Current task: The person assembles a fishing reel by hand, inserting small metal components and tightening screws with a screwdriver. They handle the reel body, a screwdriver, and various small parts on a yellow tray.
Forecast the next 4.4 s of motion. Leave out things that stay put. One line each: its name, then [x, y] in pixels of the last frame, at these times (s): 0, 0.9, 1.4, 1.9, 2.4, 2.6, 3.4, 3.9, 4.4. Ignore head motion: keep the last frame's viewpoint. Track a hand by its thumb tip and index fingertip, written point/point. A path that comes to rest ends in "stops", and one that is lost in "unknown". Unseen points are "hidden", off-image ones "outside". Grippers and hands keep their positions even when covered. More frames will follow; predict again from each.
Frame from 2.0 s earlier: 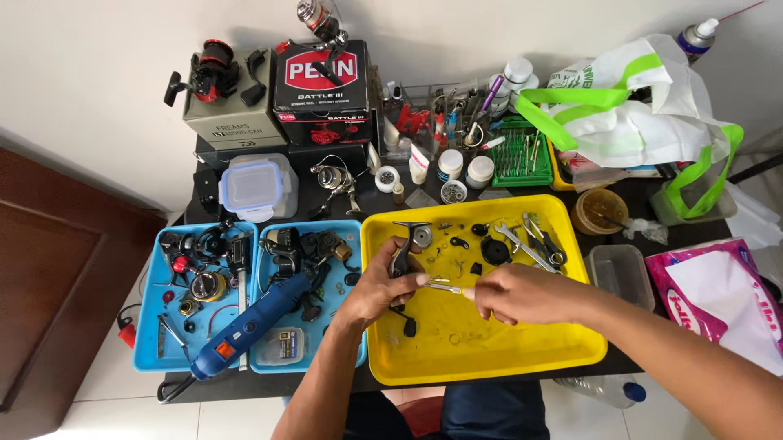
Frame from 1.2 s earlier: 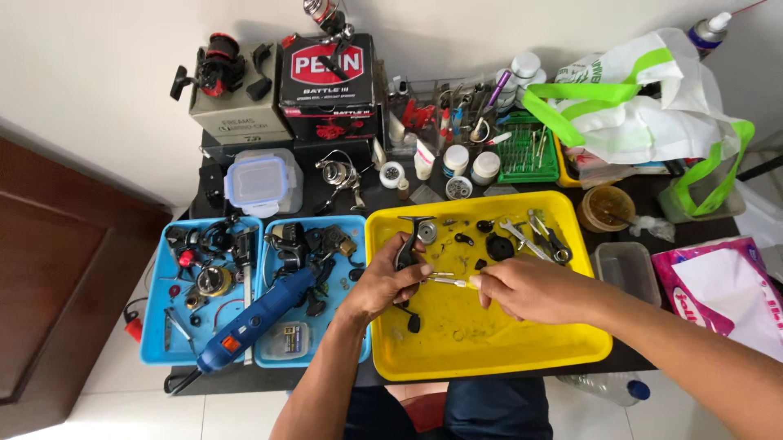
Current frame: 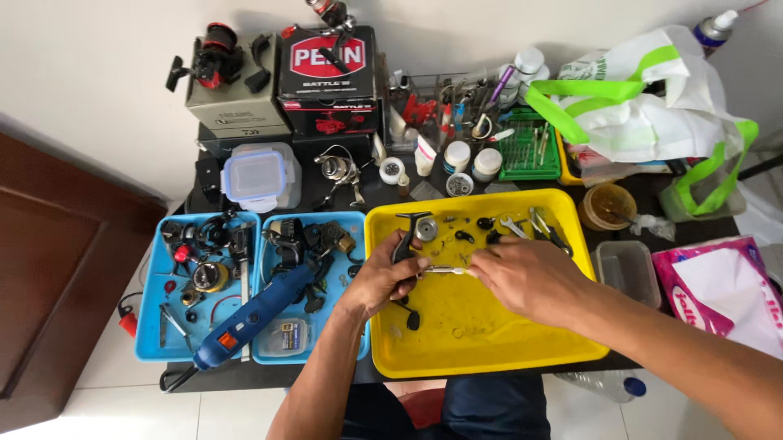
yellow-handled screwdriver: [473, 273] [470, 260] [476, 244] [524, 276] [548, 280] stops
tiny metal screw: hidden hidden hidden hidden hidden hidden [429, 265] [434, 270] [437, 280]
left hand: [427, 260]/[419, 244] [421, 251]/[417, 240] [417, 247]/[421, 236] [411, 245]/[421, 232] [414, 243]/[419, 229] [413, 241]/[412, 228] [380, 249]/[404, 230] [377, 247]/[404, 240] [380, 246]/[407, 242]
right hand: [479, 268]/[482, 271] [475, 257]/[473, 261] [490, 237]/[486, 235] [525, 284]/[529, 273] [438, 272]/[436, 256] [423, 261]/[423, 252] [434, 269]/[435, 259] [442, 277]/[443, 270] [445, 284]/[446, 279]

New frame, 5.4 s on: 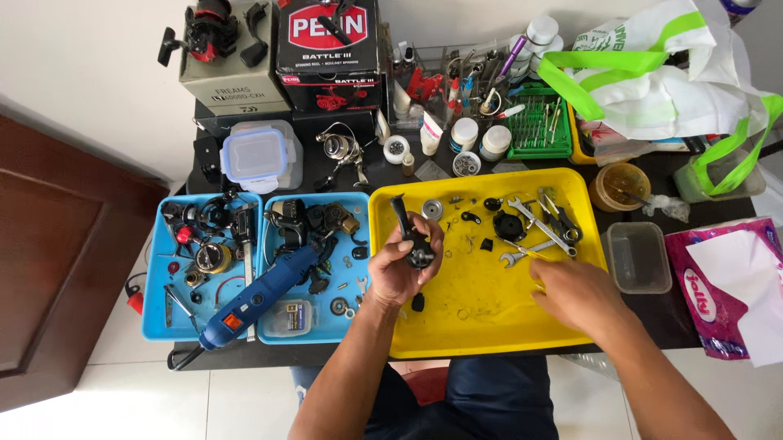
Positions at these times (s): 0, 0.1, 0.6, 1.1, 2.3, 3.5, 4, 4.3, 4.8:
left hand: [409, 245]/[423, 229] [409, 243]/[420, 225] [415, 251]/[407, 236] [414, 254]/[405, 239] [416, 246]/[416, 223] [431, 245]/[434, 237] [433, 243]/[433, 239] [437, 244]/[433, 237] [436, 243]/[434, 229]
right hand: [536, 293]/[537, 283] [500, 272]/[503, 261] [430, 253]/[440, 237] [429, 254]/[439, 241] [435, 253]/[436, 249] [446, 248]/[445, 246] [457, 251]/[455, 232] [456, 251]/[453, 238] [462, 249]/[457, 237]

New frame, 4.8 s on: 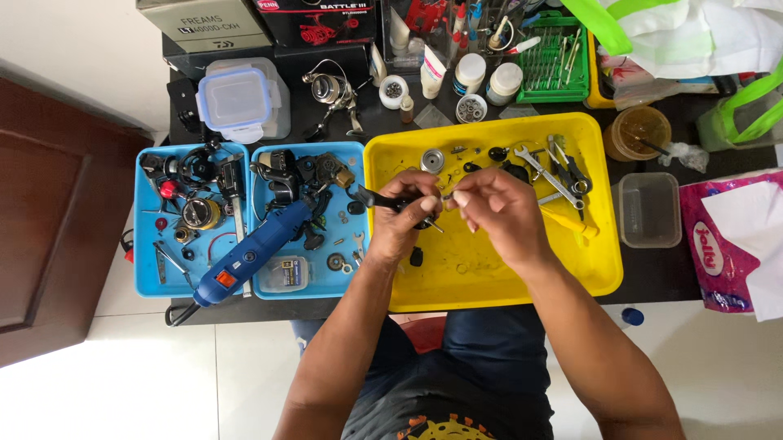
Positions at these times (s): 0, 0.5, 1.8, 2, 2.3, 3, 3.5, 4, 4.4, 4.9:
small metal lever piece: [447, 198] [466, 213] [439, 238] [438, 217] [436, 193] [528, 246] hidden hidden hidden hidden
left hand: [434, 196]/[432, 181] [406, 190]/[417, 171] [402, 190]/[420, 169] [395, 187]/[416, 168] [395, 186]/[414, 167] [395, 186]/[414, 170] [394, 187]/[416, 171] [394, 188]/[416, 170] [395, 187]/[418, 169] [417, 188]/[434, 176]
right hand: [462, 202]/[457, 189] [466, 208]/[460, 203] [444, 229]/[437, 224] [448, 212]/[442, 205] [447, 192]/[455, 186] [532, 239]/[539, 243] [528, 242]/[531, 246] [531, 243]/[529, 242] [524, 253]/[528, 244] [454, 234]/[464, 208]

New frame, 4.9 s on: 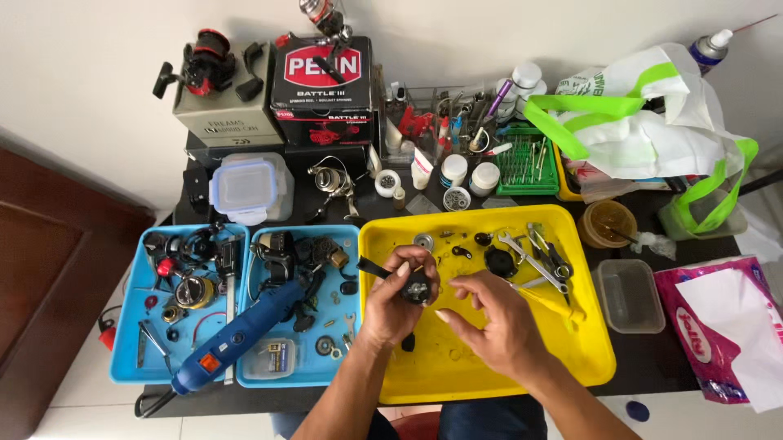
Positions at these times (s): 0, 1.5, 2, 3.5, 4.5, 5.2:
black fishing reel body: [412, 286] [421, 293] [417, 295] [392, 291] [399, 298] [406, 300]
yellow-handled screwdriver: [552, 306] [552, 306] [552, 306] [549, 299] [485, 327] [485, 322]
left hand: [407, 268]/[422, 258] [424, 273]/[436, 275] [419, 265]/[440, 247] [395, 266]/[407, 258] [410, 274]/[420, 277] [420, 279]/[431, 281]
right hand: [442, 313]/[451, 287] [447, 306]/[440, 296] [441, 310]/[442, 287] [541, 297]/[551, 292] [486, 337]/[479, 314] [483, 330]/[480, 316]

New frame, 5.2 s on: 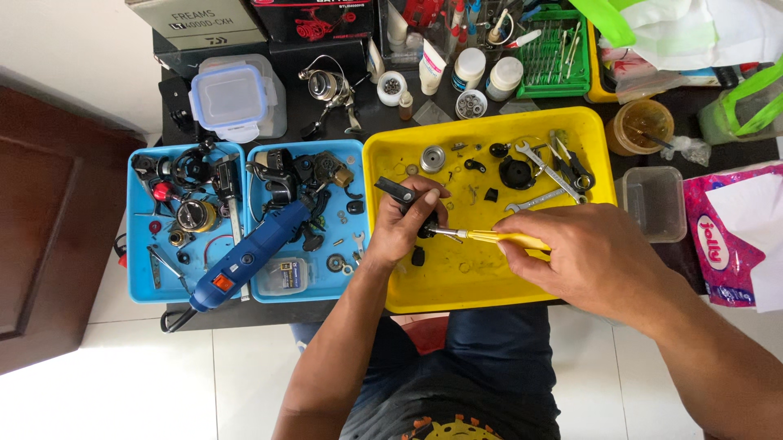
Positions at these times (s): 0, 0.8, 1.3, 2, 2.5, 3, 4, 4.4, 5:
black fishing reel body: [420, 218] [404, 211] [396, 212] [397, 207] [397, 215] [395, 211] [397, 208] [391, 208] [396, 212]
yellow-handled screwdriver: [505, 238] [480, 236] [475, 232] [474, 227] [477, 230] [472, 227] [486, 217] [483, 216] [476, 215]
left hand: [435, 195]/[446, 197] [413, 180]/[428, 187] [398, 179]/[417, 183] [394, 178]/[413, 182] [405, 184]/[421, 190] [400, 180]/[417, 185] [387, 176]/[412, 184] [380, 170]/[407, 183] [389, 176]/[415, 186]
right hand: [504, 246]/[501, 232] [488, 243]/[488, 241] [481, 230]/[489, 257] [481, 227]/[479, 242] [480, 232]/[486, 240] [477, 225]/[480, 240] [480, 225]/[494, 219] [468, 224]/[494, 218] [463, 222]/[495, 220]

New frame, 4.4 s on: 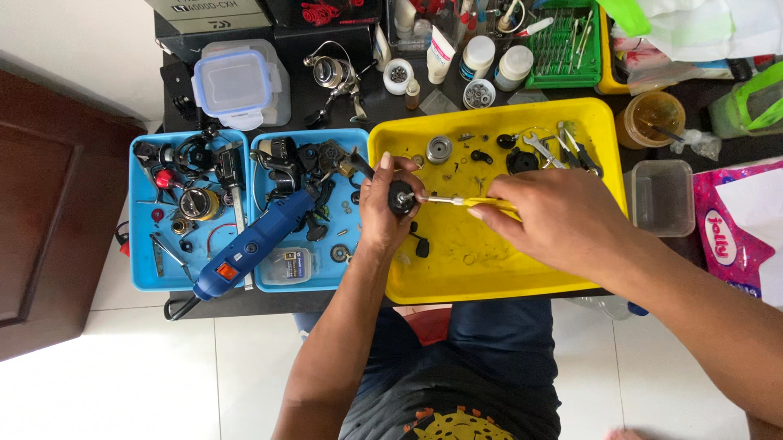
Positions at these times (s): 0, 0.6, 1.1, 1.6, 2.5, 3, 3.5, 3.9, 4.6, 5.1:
black fishing reel body: [399, 196] [404, 200] [404, 201] [404, 200] [416, 195] [411, 194] [410, 198] [411, 199] [413, 207] [410, 200]
left hand: [388, 157]/[415, 170] [397, 162]/[423, 173] [398, 164]/[423, 174] [400, 164]/[423, 173] [431, 170]/[443, 182] [423, 169]/[438, 180] [421, 172]/[437, 181] [418, 173]/[435, 180] [422, 179]/[437, 185] [423, 175]/[437, 178]
right hand: [477, 212]/[504, 207] [472, 210]/[505, 209] [470, 210]/[504, 209] [472, 207]/[500, 201] [494, 216]/[498, 215] [494, 214]/[493, 227] [490, 208]/[498, 232] [490, 212]/[496, 207] [495, 204]/[507, 215] [498, 216]/[504, 200]

